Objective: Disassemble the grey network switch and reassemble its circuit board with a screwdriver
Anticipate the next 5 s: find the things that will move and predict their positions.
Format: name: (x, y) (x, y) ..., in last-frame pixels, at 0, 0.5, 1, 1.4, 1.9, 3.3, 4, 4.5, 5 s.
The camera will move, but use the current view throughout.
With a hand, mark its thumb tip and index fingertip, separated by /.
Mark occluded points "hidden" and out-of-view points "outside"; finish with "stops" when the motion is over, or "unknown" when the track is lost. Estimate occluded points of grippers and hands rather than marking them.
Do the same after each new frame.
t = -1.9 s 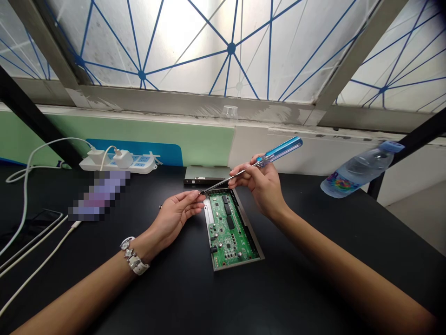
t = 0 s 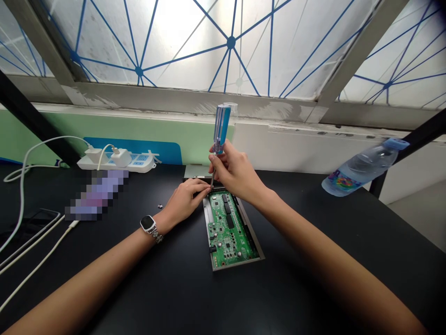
left hand: (210, 190)/(215, 192) (213, 188)/(214, 186) (218, 182)/(208, 186) (216, 183)/(214, 186) (218, 184)/(217, 180) (218, 184)/(218, 177) (216, 181)/(213, 184) (215, 181)/(219, 180) (220, 182)/(212, 183)
right hand: (209, 156)/(211, 157) (207, 160)/(213, 161) (203, 163)/(211, 162) (207, 173)/(203, 168) (210, 170)/(211, 171) (208, 170)/(208, 173) (202, 166)/(217, 169) (207, 168)/(206, 169) (205, 163)/(220, 168)

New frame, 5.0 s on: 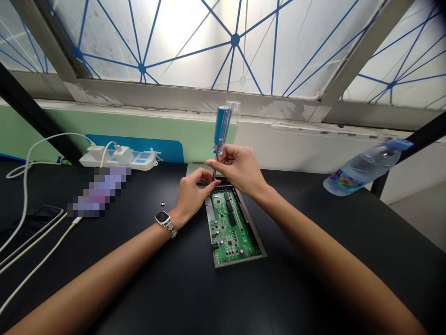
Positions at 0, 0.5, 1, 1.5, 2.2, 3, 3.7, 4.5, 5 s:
blue-handled screwdriver: (218, 148) (219, 149) (217, 147) (222, 151) (232, 148) (285, 133) (264, 176) (267, 193) (267, 193)
grey switch chassis with green circuit board: (233, 224) (233, 224) (233, 224) (232, 224) (243, 221) (242, 214) (212, 225) stops
small screw: (164, 204) (164, 204) (164, 204) (164, 204) (164, 204) (164, 204) hidden hidden (208, 202)
left hand: (222, 181)/(215, 181) (220, 181)/(221, 180) (218, 181)/(221, 179) (208, 188)/(212, 190) (210, 191)/(213, 195) (243, 199)/(239, 193) (186, 199)/(183, 197) (172, 199)/(172, 202) (202, 194)/(202, 194)
right hand: (209, 161)/(223, 166) (210, 166)/(211, 170) (217, 152)/(206, 152) (212, 155)/(222, 156) (225, 153)/(246, 158) (286, 118)/(285, 119) (266, 166)/(262, 164) (270, 177)/(268, 188) (267, 183)/(270, 190)

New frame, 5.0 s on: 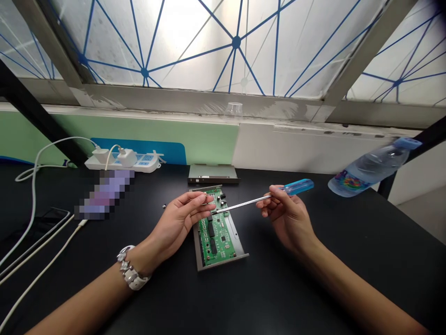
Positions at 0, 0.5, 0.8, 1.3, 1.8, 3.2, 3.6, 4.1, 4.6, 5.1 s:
blue-handled screwdriver: (270, 195) (278, 194) (279, 195) (282, 199) (293, 195) (221, 148) (225, 148) (232, 148) stops
left hand: (205, 196)/(205, 196) (208, 198)/(207, 199) (208, 198)/(207, 200) (207, 196)/(206, 199) (209, 202)/(210, 205) (219, 184)/(220, 185) (220, 185)/(222, 186) (227, 187)/(223, 188) (231, 184)/(225, 188) (231, 184)/(231, 190)
right hand: (270, 186)/(273, 192) (274, 187)/(277, 191) (274, 187)/(276, 191) (271, 196)/(272, 198) (275, 193)/(267, 194) (211, 154)/(217, 171) (212, 157)/(218, 173) (218, 162)/(223, 177) (217, 164)/(227, 178) (226, 170)/(217, 165)

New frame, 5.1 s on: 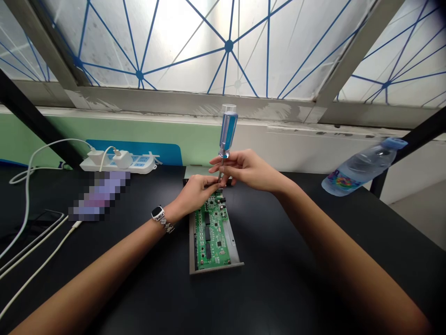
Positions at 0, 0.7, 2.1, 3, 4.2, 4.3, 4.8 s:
left hand: (225, 185)/(225, 190) (229, 181)/(218, 181) (228, 182)/(216, 184) (225, 182)/(225, 182) stops
right hand: (219, 171)/(210, 166) (217, 166)/(225, 171) (214, 162)/(231, 168) (218, 168)/(223, 170) (213, 164)/(222, 169) (214, 162)/(215, 160) (216, 160)/(220, 158)

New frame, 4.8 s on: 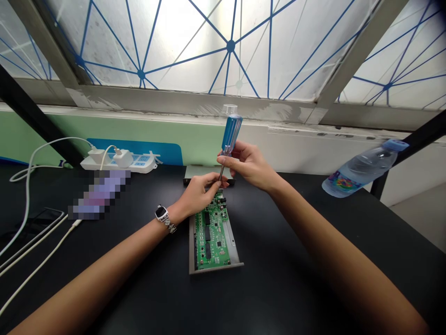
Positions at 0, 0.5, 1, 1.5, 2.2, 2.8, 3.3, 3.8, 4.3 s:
blue-handled screwdriver: (226, 153) (228, 152) (225, 152) (228, 151) (241, 148) (242, 151) (244, 149) stops
small screw: (159, 206) (159, 206) (159, 206) (159, 206) (177, 199) (192, 193) stops
left hand: (223, 182)/(228, 183) (222, 182)/(226, 184) (220, 182)/(223, 186) (168, 196)/(164, 197) (176, 196)/(171, 198) (193, 190)/(192, 193) stops
right hand: (217, 160)/(221, 158) (216, 152)/(230, 160) (215, 151)/(232, 162) (214, 154)/(226, 158) (222, 148)/(237, 147) (225, 151)/(240, 149) stops

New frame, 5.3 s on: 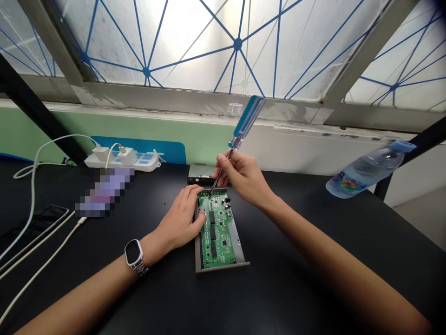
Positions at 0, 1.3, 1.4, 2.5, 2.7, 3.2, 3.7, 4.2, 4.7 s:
blue-handled screwdriver: (234, 145) (216, 148) (216, 148) (221, 147) (217, 147) stops
grey switch chassis with green circuit board: (218, 230) (226, 228) (227, 228) (228, 224) stops
left hand: (202, 210)/(207, 191) (207, 206)/(212, 190) (207, 207)/(212, 190) (219, 180)/(214, 184) (219, 180)/(216, 183) (221, 180)/(215, 177) (219, 179)/(216, 181) (217, 179)/(222, 177) (221, 181)/(213, 179)
right hand: (218, 155)/(219, 169) (204, 162)/(211, 174) (204, 161)/(210, 173) (206, 165)/(211, 175) (211, 166)/(205, 163) (211, 164)/(221, 172) (206, 165)/(221, 171) (213, 166)/(206, 163) (211, 164)/(220, 167)

